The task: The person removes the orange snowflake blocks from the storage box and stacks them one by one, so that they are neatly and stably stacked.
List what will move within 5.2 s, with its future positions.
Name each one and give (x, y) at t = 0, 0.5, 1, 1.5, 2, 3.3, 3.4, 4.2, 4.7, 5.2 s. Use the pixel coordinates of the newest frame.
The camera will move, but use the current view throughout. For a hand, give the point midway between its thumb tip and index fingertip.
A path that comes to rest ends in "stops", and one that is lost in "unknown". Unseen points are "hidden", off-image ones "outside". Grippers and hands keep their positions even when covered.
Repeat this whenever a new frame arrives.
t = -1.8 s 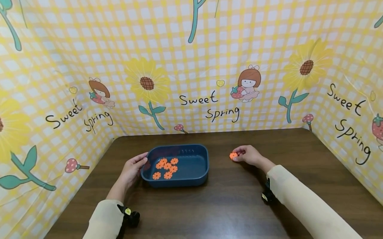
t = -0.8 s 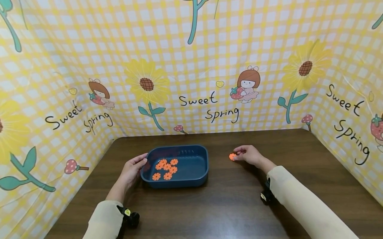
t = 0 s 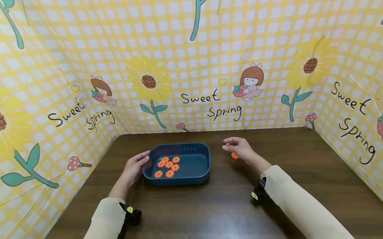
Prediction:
orange snowflake block: (175, 167) (175, 167) (175, 167) (175, 167) (175, 167) (175, 168) (175, 168) (177, 164) (181, 159) (190, 153)
right hand: (216, 144) (190, 143) (172, 153) (167, 159) (168, 163) (169, 168) (169, 168) (170, 163) (174, 159) (183, 153)

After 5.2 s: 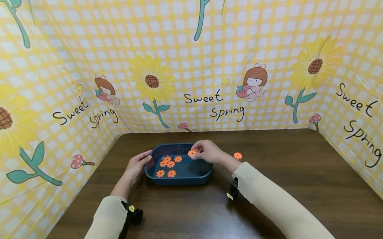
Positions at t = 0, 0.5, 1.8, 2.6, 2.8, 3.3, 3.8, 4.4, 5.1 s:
orange snowflake block: (192, 153) (209, 148) (238, 153) stops
right hand: (185, 153) (201, 148) (231, 151) (230, 154) (230, 155) (230, 155) (230, 155) (230, 151) (208, 142)

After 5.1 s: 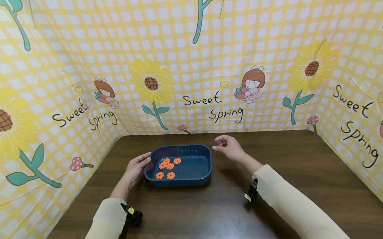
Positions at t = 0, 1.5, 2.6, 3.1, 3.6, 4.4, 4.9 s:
right hand: (207, 143) (168, 158) (172, 164) (173, 165) (173, 166) (169, 160) (173, 156)

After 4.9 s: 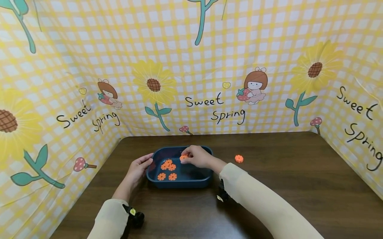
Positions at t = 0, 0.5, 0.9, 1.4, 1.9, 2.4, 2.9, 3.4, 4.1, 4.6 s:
orange snowflake block: (184, 158) (192, 153) (203, 150) (218, 146) (231, 148) (238, 152) (239, 156) stops
right hand: (175, 157) (183, 153) (194, 150) (210, 147) (222, 148) (229, 152) (230, 154) stops

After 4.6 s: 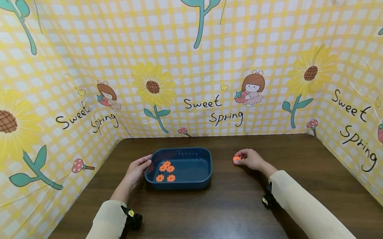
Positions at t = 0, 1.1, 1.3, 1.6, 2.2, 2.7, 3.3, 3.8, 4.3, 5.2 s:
right hand: (228, 159) (226, 151) (221, 149) (208, 147) (180, 153) (166, 164) (164, 175) (165, 176) stops

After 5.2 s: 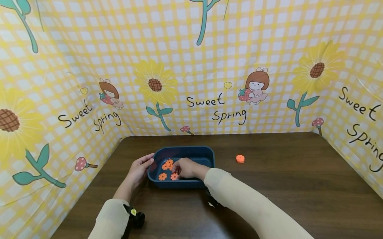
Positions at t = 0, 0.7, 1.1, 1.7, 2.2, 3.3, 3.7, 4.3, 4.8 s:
orange snowflake block: (175, 177) (176, 175) (178, 173) (180, 161) (192, 152) (231, 146) (239, 151) (240, 156) (240, 157)
right hand: (169, 175) (169, 173) (169, 172) (172, 161) (185, 152) (224, 147) (231, 151) (233, 154) (233, 156)

